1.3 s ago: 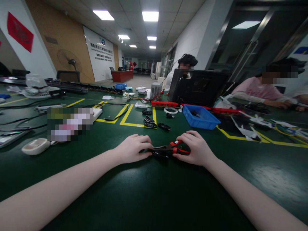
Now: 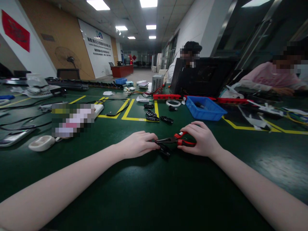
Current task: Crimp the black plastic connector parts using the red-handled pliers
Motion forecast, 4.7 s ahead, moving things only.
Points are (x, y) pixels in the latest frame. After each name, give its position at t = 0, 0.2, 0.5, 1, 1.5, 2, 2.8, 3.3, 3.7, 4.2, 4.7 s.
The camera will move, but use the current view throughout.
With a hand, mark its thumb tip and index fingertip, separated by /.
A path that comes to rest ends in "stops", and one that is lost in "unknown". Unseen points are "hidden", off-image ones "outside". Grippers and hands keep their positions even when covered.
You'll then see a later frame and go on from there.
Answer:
left hand: (154, 148)/(159, 148) (154, 147)/(157, 148) (154, 148)/(156, 148) (154, 147)/(155, 145) (153, 147)/(157, 145) (155, 150)/(160, 145) (158, 152)/(164, 145) (158, 152)/(165, 145) (158, 150)/(163, 147) (157, 149)/(160, 146) (160, 154)/(162, 146)
right hand: (178, 145)/(180, 133) (178, 145)/(180, 133) (178, 145)/(180, 133) (178, 144)/(180, 132) (176, 140)/(181, 132) (171, 142)/(168, 138) (165, 149)/(163, 152) (164, 149)/(162, 152) (162, 147)/(161, 149) (161, 145)/(161, 146) (166, 145)/(165, 147)

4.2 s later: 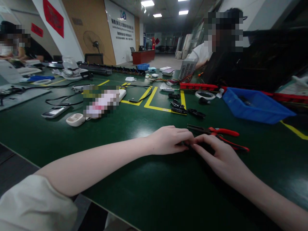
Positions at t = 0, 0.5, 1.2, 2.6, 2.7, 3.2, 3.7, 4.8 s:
black plastic connector part: (189, 144) (190, 146) (188, 148) (189, 152) (189, 152) (189, 151) (190, 151) (187, 150)
left hand: (186, 147)/(191, 145) (190, 153)/(194, 144) (192, 162)/(192, 148) (191, 160)/(194, 153) stops
right hand: (193, 143)/(191, 145) (201, 145)/(198, 147) (199, 150)/(196, 153) (200, 152)/(199, 155) (200, 153)/(199, 155) (199, 153)/(198, 158) (202, 155)/(200, 158) (197, 152)/(195, 156)

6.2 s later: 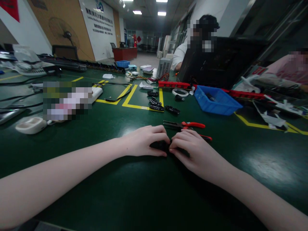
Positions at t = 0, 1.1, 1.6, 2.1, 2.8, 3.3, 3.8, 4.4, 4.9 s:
black plastic connector part: (163, 146) (163, 146) (163, 147) (162, 146) (164, 145) (170, 139) (175, 137) (175, 147) (175, 149)
left hand: (166, 155)/(169, 146) (166, 156)/(169, 145) (166, 156)/(169, 145) (166, 156)/(169, 146) (163, 152)/(173, 140) (169, 148)/(175, 133) (173, 154)/(177, 132) (173, 165)/(181, 140) (173, 166)/(181, 143)
right hand: (173, 148)/(171, 153) (173, 147)/(171, 153) (176, 147)/(172, 153) (175, 147)/(172, 153) (180, 142)/(172, 145) (185, 139)/(175, 137) (191, 141)/(181, 134) (192, 148)/(183, 147) (192, 151)/(184, 154)

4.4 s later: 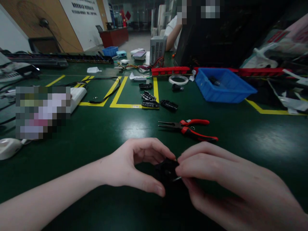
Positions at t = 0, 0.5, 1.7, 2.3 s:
black plastic connector part: (167, 172) (167, 176) (166, 180) (166, 184)
left hand: (164, 200)/(175, 159) (164, 201)/(175, 163) (154, 205)/(171, 160) (154, 219)/(171, 163)
right hand: (189, 175)/(175, 180) (190, 179)/(177, 189) (185, 180)/(188, 195) (186, 183)/(190, 200)

